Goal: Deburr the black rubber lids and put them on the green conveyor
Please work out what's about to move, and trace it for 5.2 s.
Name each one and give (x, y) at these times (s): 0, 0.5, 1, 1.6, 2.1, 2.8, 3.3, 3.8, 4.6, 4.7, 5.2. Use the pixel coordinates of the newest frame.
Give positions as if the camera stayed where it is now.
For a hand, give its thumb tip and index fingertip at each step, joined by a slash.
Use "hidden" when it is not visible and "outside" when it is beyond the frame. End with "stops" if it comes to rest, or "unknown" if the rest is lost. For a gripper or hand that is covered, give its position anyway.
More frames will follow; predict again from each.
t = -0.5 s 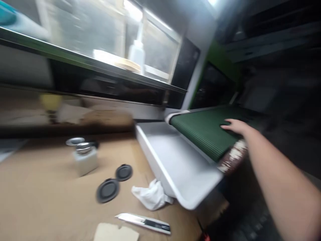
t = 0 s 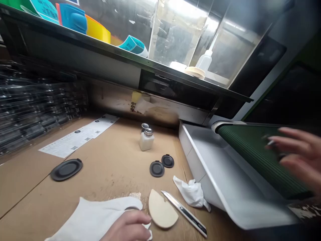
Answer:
black rubber lid: hidden outside (118, 214) stops
cream half-round sponge: (161, 210) (157, 205) (165, 201) (137, 207) (153, 197) (128, 237) (134, 201) (139, 222) (109, 233) (113, 234) (151, 206)

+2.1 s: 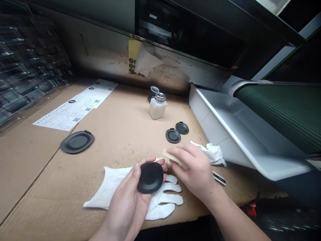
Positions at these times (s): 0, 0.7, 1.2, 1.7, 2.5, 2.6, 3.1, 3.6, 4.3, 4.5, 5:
cream half-round sponge: (174, 159) (159, 193) (158, 165) (168, 181) (143, 194) (148, 194) (178, 168) (186, 179) (180, 178) (179, 176) (166, 190)
left hand: (141, 163)/(152, 159) (139, 163)/(152, 160) (142, 163)/(153, 160) (140, 163)/(153, 161) (140, 165)/(150, 160) (139, 165)/(150, 161) (139, 164)/(149, 159) (138, 165)/(147, 158) (139, 166)/(151, 160) (139, 168)/(153, 161) (136, 169)/(148, 160)
right hand: (173, 160)/(167, 154) (168, 198)/(158, 189) (167, 169)/(160, 164) (176, 188)/(168, 185) (150, 202)/(143, 195) (157, 197)/(149, 192) (177, 175)/(171, 166) (151, 194)/(149, 159) (189, 199)/(182, 194) (179, 183)/(177, 169) (175, 195)/(166, 178)

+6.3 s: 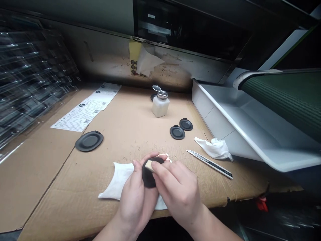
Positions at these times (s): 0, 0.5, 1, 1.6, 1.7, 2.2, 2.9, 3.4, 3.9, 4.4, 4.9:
cream half-round sponge: (151, 166) (163, 167) (146, 161) (162, 173) (159, 174) (153, 185) (148, 187) (194, 165) (154, 179) (159, 179) (188, 170)
right hand: (160, 174)/(153, 165) (165, 167)/(161, 156) (153, 173)/(145, 163) (165, 176)/(160, 167) (159, 177)/(155, 168) (161, 186)/(155, 176) (157, 193)/(148, 183) (195, 168)/(192, 159) (166, 187)/(157, 180) (169, 185)/(159, 179) (189, 173)/(186, 163)

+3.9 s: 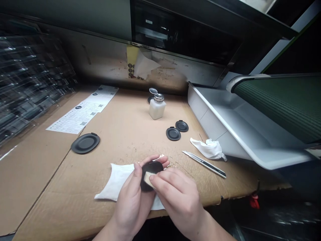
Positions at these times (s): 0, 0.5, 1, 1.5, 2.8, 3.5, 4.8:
black rubber lid: (151, 175) (153, 175) (149, 173) (148, 171) (153, 176) (153, 178) (160, 172)
utility knife: (205, 164) (205, 164) (205, 164) (197, 159) hidden (204, 164) (196, 159)
cream half-round sponge: (150, 179) (156, 179) (183, 170) stops
crumpled white cloth: (209, 149) (209, 149) (209, 149) (209, 149) (164, 154) (149, 161) (212, 148)
left hand: (138, 160)/(156, 156) (140, 160)/(158, 157) (135, 159)/(151, 155) (136, 160)/(149, 153) (146, 161)/(159, 158) (150, 161)/(162, 172) (154, 173)/(161, 157)
right hand: (162, 187)/(152, 180) (165, 184)/(155, 179) (185, 174)/(181, 163) (197, 161)/(196, 158) (170, 150)/(167, 152) (158, 162)/(163, 167) (198, 157)/(193, 154)

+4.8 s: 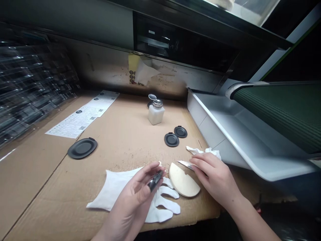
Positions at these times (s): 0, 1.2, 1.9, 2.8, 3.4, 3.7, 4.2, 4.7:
black rubber lid: (155, 181) (165, 190) (165, 190) (165, 189) (165, 188) (165, 189) (149, 179) (145, 181)
utility knife: (193, 167) (201, 188) (205, 189) (209, 181) (218, 186) (222, 183) (198, 164) (192, 166)
left hand: (148, 182)/(156, 165) (177, 197)/(171, 174) (177, 197)/(170, 175) (175, 197)/(167, 174) (175, 198)/(167, 174) (175, 198)/(167, 173) (135, 166)/(149, 162) (127, 167)/(146, 167)
right hand: (196, 165)/(190, 162) (206, 195)/(194, 185) (207, 196)/(197, 186) (207, 185)/(197, 179) (208, 197)/(194, 185) (212, 196)/(198, 184) (195, 166)/(190, 162) (185, 185)/(178, 175)

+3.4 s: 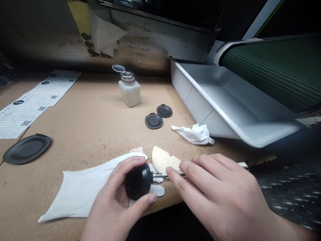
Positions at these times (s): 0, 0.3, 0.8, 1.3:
black rubber lid: (139, 181) (139, 181) (117, 174) (110, 178)
utility knife: (196, 172) (201, 169) (181, 144) (171, 149)
cream half-round sponge: (165, 161) (165, 161) (165, 161) (156, 166)
left hand: (152, 188)/(141, 163) (152, 189)/(141, 163) (93, 163)/(117, 154) (84, 166)/(112, 161)
right hand: (185, 186)/(171, 172) (190, 186)/(175, 171) (178, 147)/(173, 143) (163, 172)/(154, 162)

